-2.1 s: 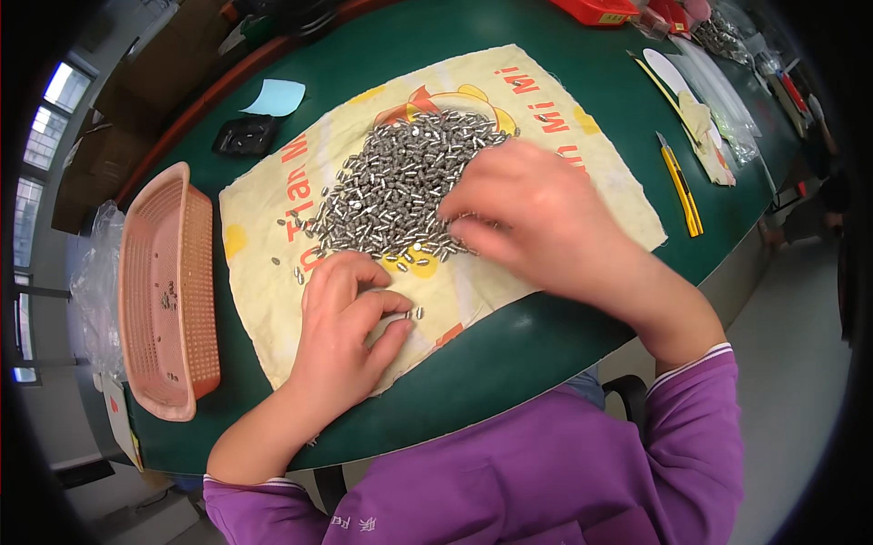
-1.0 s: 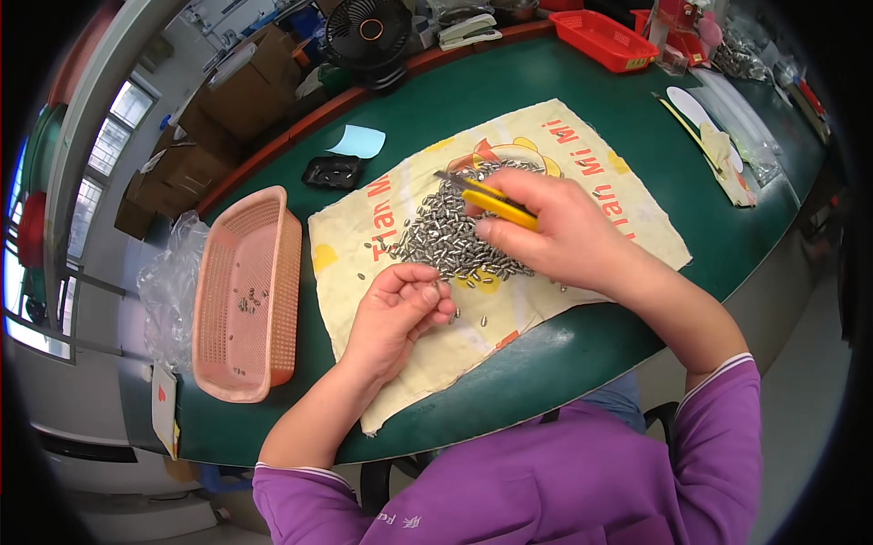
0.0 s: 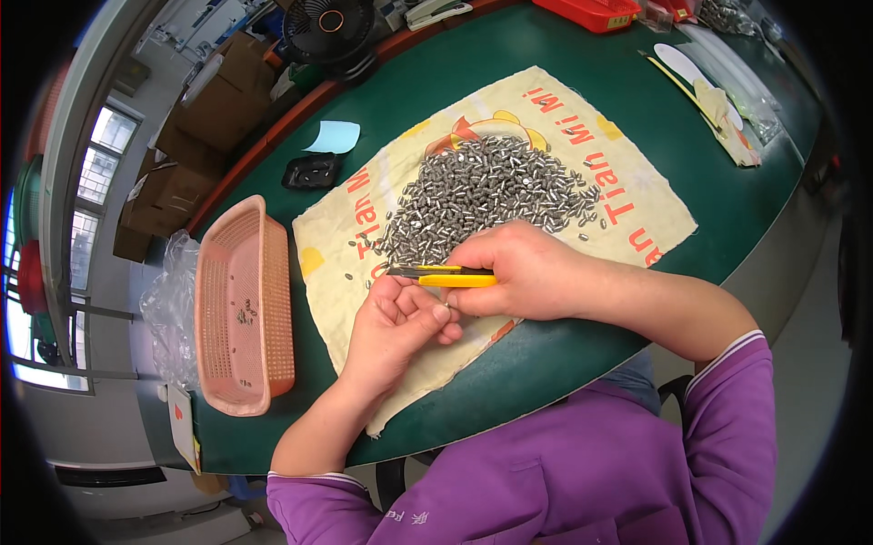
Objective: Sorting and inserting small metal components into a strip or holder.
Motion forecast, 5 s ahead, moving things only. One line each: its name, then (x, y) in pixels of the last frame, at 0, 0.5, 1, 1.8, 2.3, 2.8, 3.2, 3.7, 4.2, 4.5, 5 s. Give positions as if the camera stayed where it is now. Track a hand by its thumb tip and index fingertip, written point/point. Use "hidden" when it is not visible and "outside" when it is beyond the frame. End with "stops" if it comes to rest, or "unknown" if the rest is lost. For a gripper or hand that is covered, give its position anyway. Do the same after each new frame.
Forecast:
yellow utility knife: (454, 277) (455, 267) (468, 235) (453, 261) (451, 266) (460, 244) (665, 86) (700, 155) stops
small oval metal bead: (446, 304) (442, 299) (421, 279) (418, 277) (418, 277) (416, 277) (446, 297) (465, 316) stops
left hand: (440, 305)/(426, 284) (432, 301)/(433, 276) (407, 284)/(417, 264) (402, 283)/(407, 269) (401, 283)/(405, 271) (404, 283)/(407, 268) (435, 307)/(435, 289) (456, 324)/(456, 313) (461, 327)/(458, 313) (460, 327)/(459, 313) (459, 330)/(463, 300)
right hand: (456, 306)/(451, 287) (450, 297)/(449, 282) (461, 250)/(456, 229) (464, 274)/(449, 253) (463, 277)/(447, 256) (472, 254)/(455, 230) (667, 93)/(666, 82) (548, 226)/(545, 216) (487, 319)/(485, 305) (493, 315)/(488, 304) (494, 285)/(484, 271)

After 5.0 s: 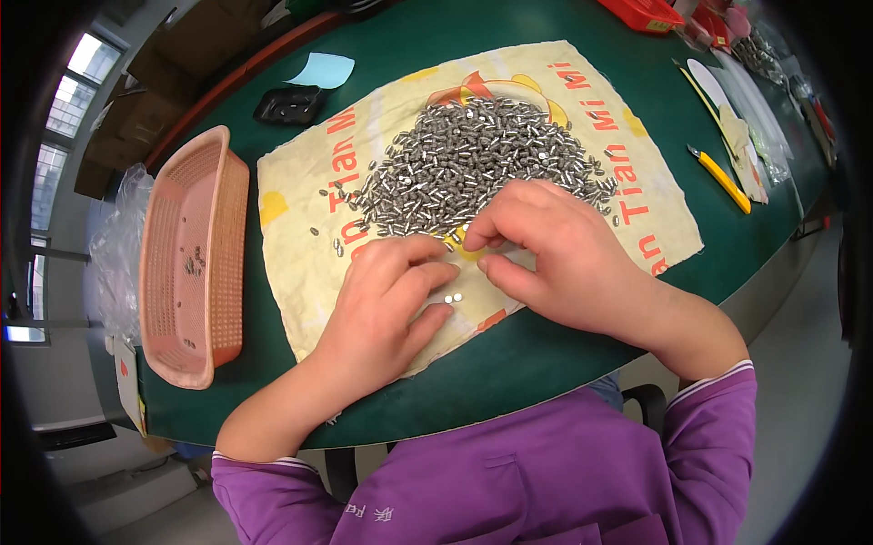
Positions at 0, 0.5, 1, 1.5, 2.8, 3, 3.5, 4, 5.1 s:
small oval metal bead: (447, 298) (431, 283) hidden hidden hidden hidden hidden hidden hidden
left hand: (438, 309)/(450, 277) (414, 290)/(425, 270) (153, 237)/(148, 225) (400, 295)/(413, 247) (423, 309)/(433, 231) (425, 308)/(431, 230) (427, 311)/(435, 231) (404, 317)/(395, 301) (414, 316)/(416, 300)
right hand: (490, 266)/(482, 249) (494, 238)/(483, 223) (485, 244)/(474, 229) (465, 288)/(445, 278) (462, 303)/(466, 289) (462, 301)/(467, 286) (462, 301)/(464, 286) (463, 303)/(468, 293) (473, 285)/(477, 282)

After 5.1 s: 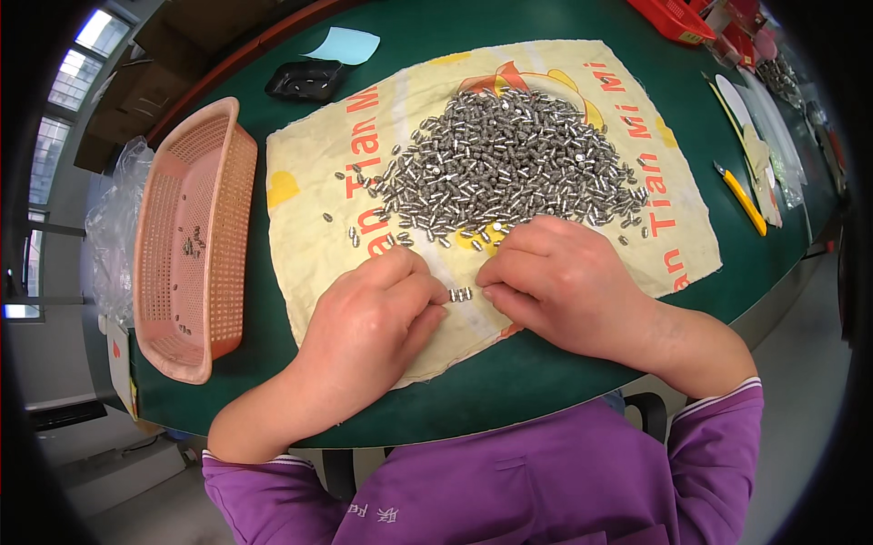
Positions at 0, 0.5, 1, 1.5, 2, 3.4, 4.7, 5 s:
left hand: (431, 315)/(434, 298) (429, 316)/(429, 301) (429, 313)/(428, 299) (440, 306)/(434, 290) (445, 317)/(438, 300) (154, 233)/(150, 219) (439, 303)/(475, 228) (443, 304)/(446, 281)
right hand: (496, 287)/(501, 284) (492, 299)/(498, 294) (487, 301)/(493, 293) (475, 298)/(481, 291) (476, 313)/(479, 296) (512, 240)/(501, 229) (501, 279)/(499, 274) (491, 292)/(477, 279)

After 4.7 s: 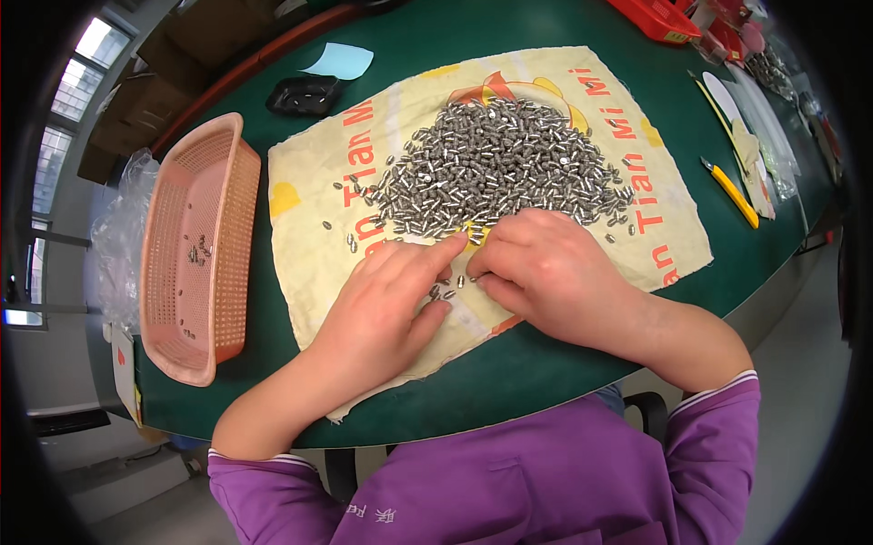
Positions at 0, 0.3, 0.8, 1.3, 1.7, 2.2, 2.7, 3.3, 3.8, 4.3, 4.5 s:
small bunch of oval metal beads: (446, 289) (450, 291) (464, 296) (464, 297) (460, 299) (460, 301) (463, 300) (465, 302) (464, 302) (456, 304) (453, 305)
left hand: (434, 305)/(465, 231) (438, 305)/(440, 283) (443, 317)/(434, 299) (438, 318)/(448, 282) (437, 314)/(444, 283) (437, 315)/(439, 293) (443, 315)/(442, 294) (442, 314)/(444, 292) (435, 318)/(433, 294) (431, 324)/(425, 308) (428, 323)/(422, 308)
right hand: (492, 280)/(490, 275) (483, 293)/(469, 281) (489, 296)/(490, 286) (490, 301)/(485, 288) (485, 301)/(478, 284) (489, 308)/(488, 296) (485, 305)/(472, 290) (492, 302)/(488, 293) (505, 293)/(491, 291) (501, 300)/(486, 301) (498, 304)/(484, 302)

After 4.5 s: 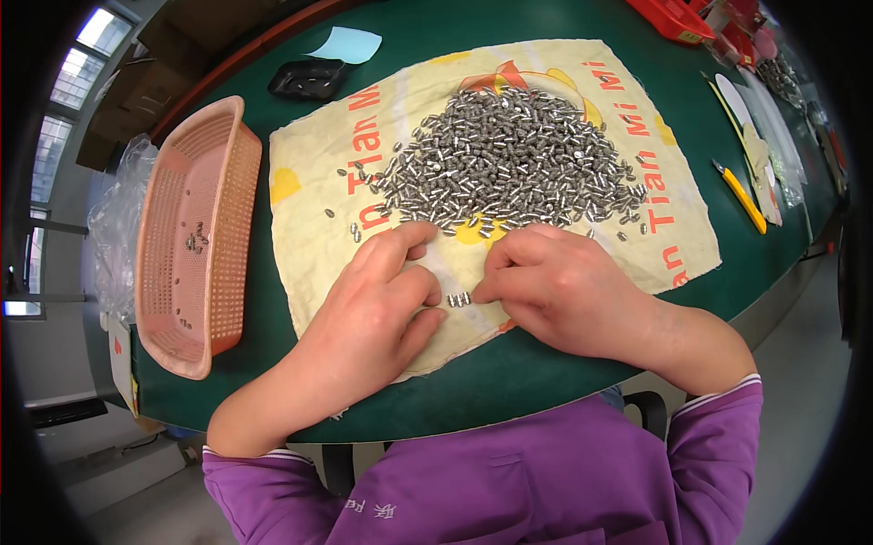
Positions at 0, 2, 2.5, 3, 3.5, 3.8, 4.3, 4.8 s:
yellow utility knife: (741, 196) (741, 196) (741, 196) (736, 191) (732, 188) (731, 187) (734, 140) (478, 241)
small oval metal bead: hidden hidden hidden (452, 299) (430, 251) (435, 245) (436, 243) (429, 238)
left hand: (432, 318)/(427, 302) (433, 317)/(435, 302) (437, 321)/(436, 293) (446, 311)/(450, 285) (426, 266)/(424, 241) (428, 255)/(427, 232) (426, 253)/(426, 229) (418, 249)/(419, 227)
right hand: (505, 300)/(491, 298) (515, 317)/(487, 305) (522, 312)/(489, 300) (517, 300)/(486, 289) (717, 149)/(714, 112) (734, 196)/(740, 172) (733, 165)/(721, 139) (492, 246)/(451, 222)

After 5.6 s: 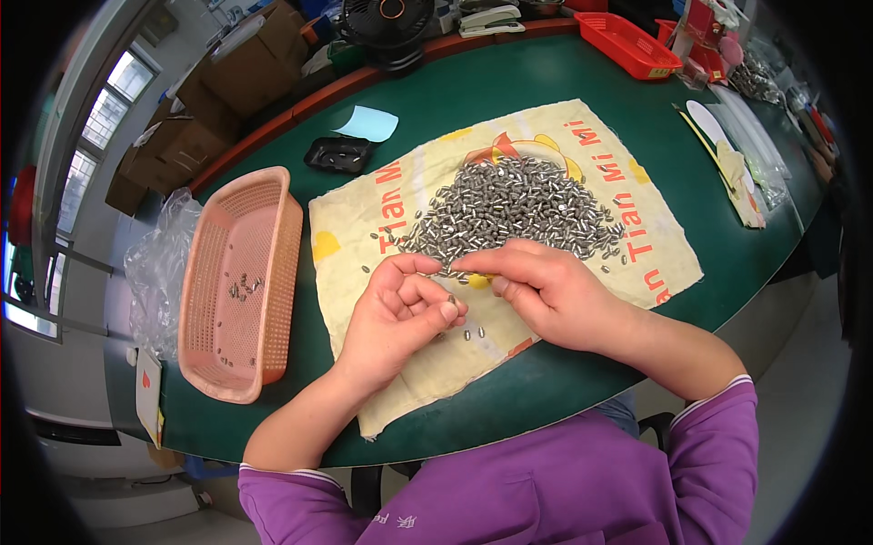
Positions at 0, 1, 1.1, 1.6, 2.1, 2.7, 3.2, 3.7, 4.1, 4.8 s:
yellow utility knife: (480, 277) (477, 285) (479, 290) (472, 279) (478, 290) (477, 278) (476, 294) (481, 274) (482, 272) (561, 195)
left hand: (450, 304)/(434, 263) (444, 299)/(428, 265) (443, 299)/(428, 265) (448, 304)/(430, 265) (441, 299)/(428, 264) (445, 305)/(433, 267) (442, 301)/(430, 265) (448, 309)/(434, 268) (441, 295)/(429, 263) (429, 295)/(437, 276)
right hand: (501, 288)/(460, 266) (504, 293)/(457, 271) (499, 300)/(455, 281) (499, 290)/(462, 268) (500, 303)/(456, 281) (505, 284)/(464, 260) (497, 306)/(455, 285) (511, 284)/(464, 260) (508, 278)/(463, 253) (562, 204)/(545, 178)

